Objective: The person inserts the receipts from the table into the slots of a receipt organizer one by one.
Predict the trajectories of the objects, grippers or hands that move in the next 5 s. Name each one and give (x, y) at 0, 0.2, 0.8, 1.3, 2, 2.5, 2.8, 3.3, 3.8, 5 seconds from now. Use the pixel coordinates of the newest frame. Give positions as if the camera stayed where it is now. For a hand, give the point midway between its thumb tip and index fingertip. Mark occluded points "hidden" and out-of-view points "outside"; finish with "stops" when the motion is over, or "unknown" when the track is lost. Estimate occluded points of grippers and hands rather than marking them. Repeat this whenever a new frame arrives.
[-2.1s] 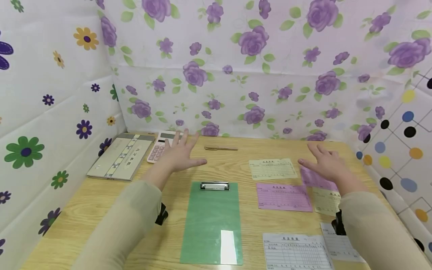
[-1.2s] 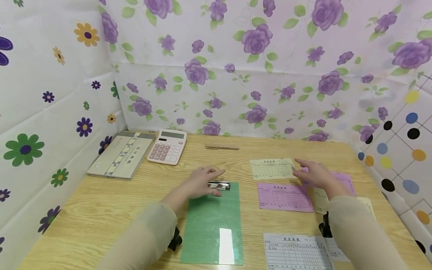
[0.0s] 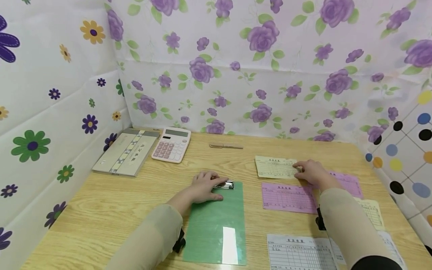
yellow receipt: (277, 168) (277, 168) (278, 167) (279, 167) (276, 172) (263, 189) (255, 197) (243, 214) (233, 215) (214, 210)
left hand: (223, 186) (223, 186) (223, 186) (223, 186) (224, 187) (224, 187) (224, 186) (224, 185) (221, 182) (208, 181)
right hand: (289, 169) (289, 169) (290, 164) (292, 162) (291, 165) (278, 176) (269, 182) (257, 195) (248, 197) (227, 192)

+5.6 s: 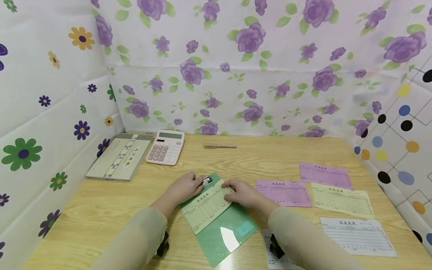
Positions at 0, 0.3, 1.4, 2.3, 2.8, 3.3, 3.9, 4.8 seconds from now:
yellow receipt: (207, 206) (211, 204) (211, 195) (211, 191) (215, 190) stops
right hand: (220, 189) (220, 190) (218, 187) (225, 183) (265, 180) (292, 190) (290, 189) (289, 183)

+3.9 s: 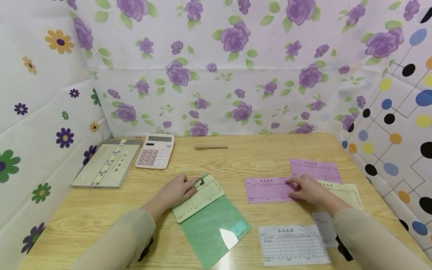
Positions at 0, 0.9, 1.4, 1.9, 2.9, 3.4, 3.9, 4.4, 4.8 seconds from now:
pink receipt: (272, 190) (269, 189) (265, 182) (236, 186) (199, 207) (198, 208) (198, 207) (197, 205) (196, 203)
right hand: (281, 186) (281, 181) (276, 171) (248, 171) (212, 189) (211, 192) (209, 192) stops

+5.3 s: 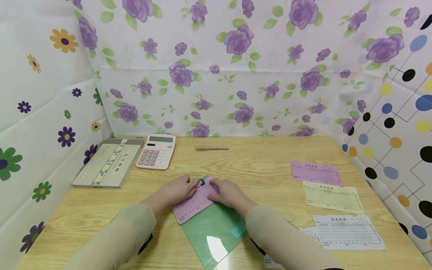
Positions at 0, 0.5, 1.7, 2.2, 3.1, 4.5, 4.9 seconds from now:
white receipt: (272, 261) (272, 261) (294, 245) (287, 229) (284, 217) (274, 208) (272, 208)
right hand: (207, 187) (221, 185) (273, 218) (269, 206) (283, 204) (282, 202) (281, 200)

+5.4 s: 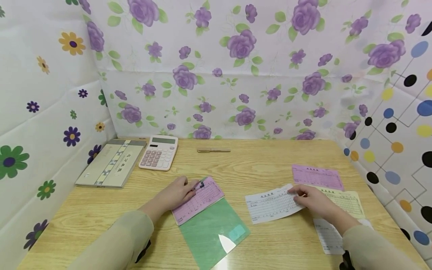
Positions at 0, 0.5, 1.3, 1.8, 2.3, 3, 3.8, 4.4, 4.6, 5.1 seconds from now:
white receipt: (274, 204) (272, 198) (241, 194) (219, 202) (202, 209) (196, 210) (194, 203) stops
right hand: (286, 193) (283, 185) (254, 180) (232, 186) (215, 190) (208, 194) (206, 191) stops

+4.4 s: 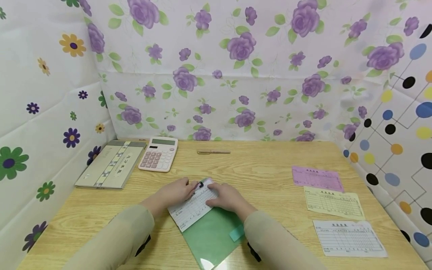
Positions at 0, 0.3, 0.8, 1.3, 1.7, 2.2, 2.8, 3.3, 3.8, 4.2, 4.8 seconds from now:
white receipt: (194, 206) (194, 204) (193, 207) (193, 206) (193, 205) (193, 202) (199, 201) stops
right hand: (205, 192) (204, 191) (203, 193) (204, 192) (203, 192) (204, 189) (218, 188) (252, 188) (285, 190) (300, 192) (313, 212)

